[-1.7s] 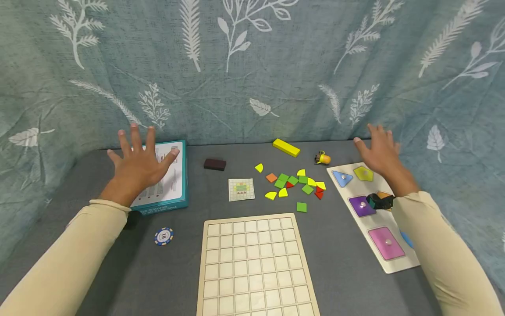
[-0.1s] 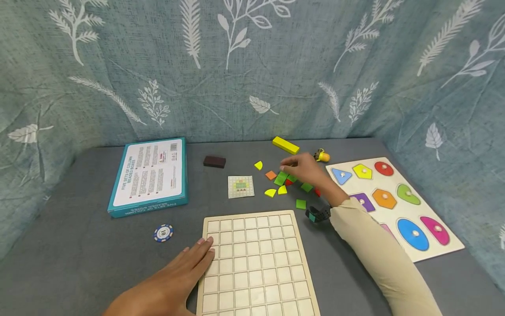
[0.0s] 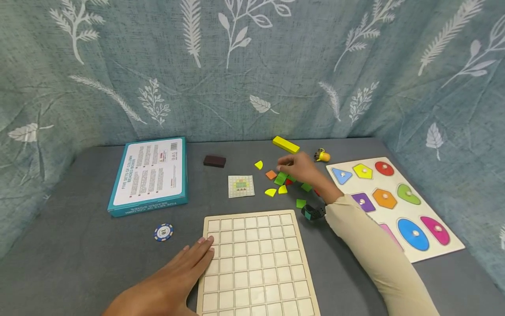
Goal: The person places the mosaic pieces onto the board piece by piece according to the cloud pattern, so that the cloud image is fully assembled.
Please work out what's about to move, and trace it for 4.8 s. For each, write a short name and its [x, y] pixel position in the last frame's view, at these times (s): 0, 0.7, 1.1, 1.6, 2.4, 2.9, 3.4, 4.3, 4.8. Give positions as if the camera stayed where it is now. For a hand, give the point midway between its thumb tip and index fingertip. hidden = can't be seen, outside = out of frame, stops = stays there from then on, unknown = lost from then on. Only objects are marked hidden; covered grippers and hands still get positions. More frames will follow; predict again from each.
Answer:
orange square tile: [271, 175] [269, 176] [270, 176] [268, 177] [274, 178] [271, 193] [263, 212] [255, 230] [255, 231]
right hand: [268, 165] [260, 171] [259, 174] [258, 175] [264, 174] [260, 189] [251, 207] [244, 225] [243, 226]

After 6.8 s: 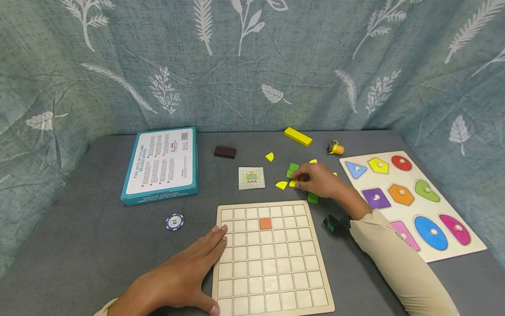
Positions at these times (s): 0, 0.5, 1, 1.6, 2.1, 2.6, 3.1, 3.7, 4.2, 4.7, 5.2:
yellow quarter-circle tile: [293, 183] [294, 187] [295, 187] [299, 186] [297, 184] [285, 197] [281, 209] [277, 223] stops
right hand: [283, 181] [283, 184] [283, 187] [288, 188] [284, 184] [272, 194] [269, 207] [264, 217] [264, 216] [271, 193] [269, 186]

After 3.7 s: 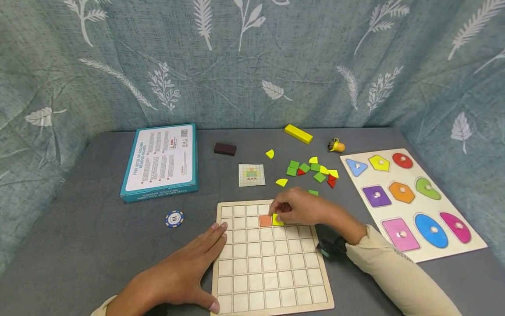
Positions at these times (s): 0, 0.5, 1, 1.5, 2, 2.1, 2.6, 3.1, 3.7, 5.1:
yellow quarter-circle tile: [282, 182] [282, 182] [282, 182] [281, 182] [281, 182] [280, 182] [281, 185] [282, 185] [287, 188] [296, 222]
right hand: [264, 214] [264, 213] [271, 191] [270, 183] [269, 183] [269, 183] [270, 184] [270, 185] [276, 185] [283, 219]

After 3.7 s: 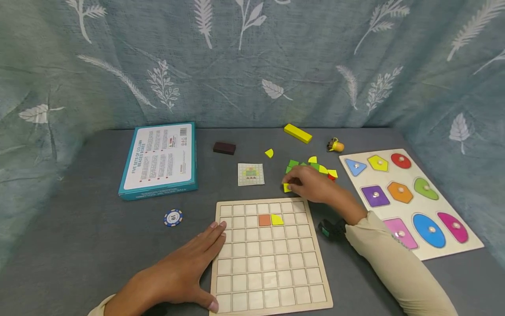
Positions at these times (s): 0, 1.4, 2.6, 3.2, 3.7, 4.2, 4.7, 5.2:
yellow quarter-circle tile: [286, 188] [295, 222] [291, 232] stops
right hand: [276, 184] [282, 218] [278, 226] [290, 196] [304, 180] [308, 165] [305, 157] [301, 159]

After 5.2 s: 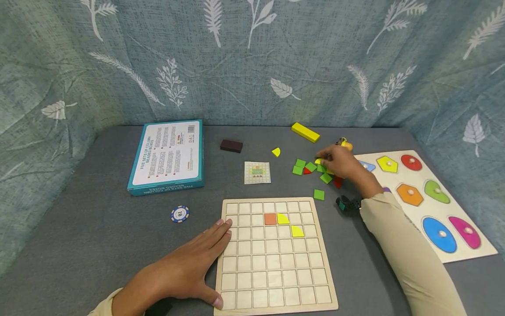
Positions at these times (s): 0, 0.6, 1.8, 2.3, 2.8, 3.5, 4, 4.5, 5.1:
yellow quarter-circle tile: [318, 162] [322, 162] [311, 174] [308, 193] [302, 213] [300, 235] [299, 245] stops
right hand: [308, 159] [311, 162] [300, 172] [296, 191] [294, 208] [289, 231] [289, 240] [287, 240] [286, 236]

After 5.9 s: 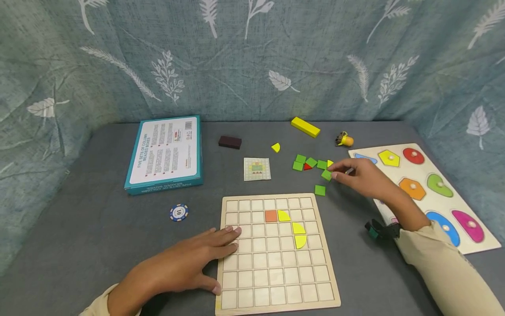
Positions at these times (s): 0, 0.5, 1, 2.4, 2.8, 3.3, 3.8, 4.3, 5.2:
yellow quarter-circle tile: [330, 163] [331, 165] [331, 165] [322, 157] [301, 168] [276, 192] [262, 213] [258, 218] [259, 217]
right hand: [318, 173] [320, 162] [319, 160] [309, 159] [291, 166] [267, 188] [251, 208] [246, 213] [256, 190]

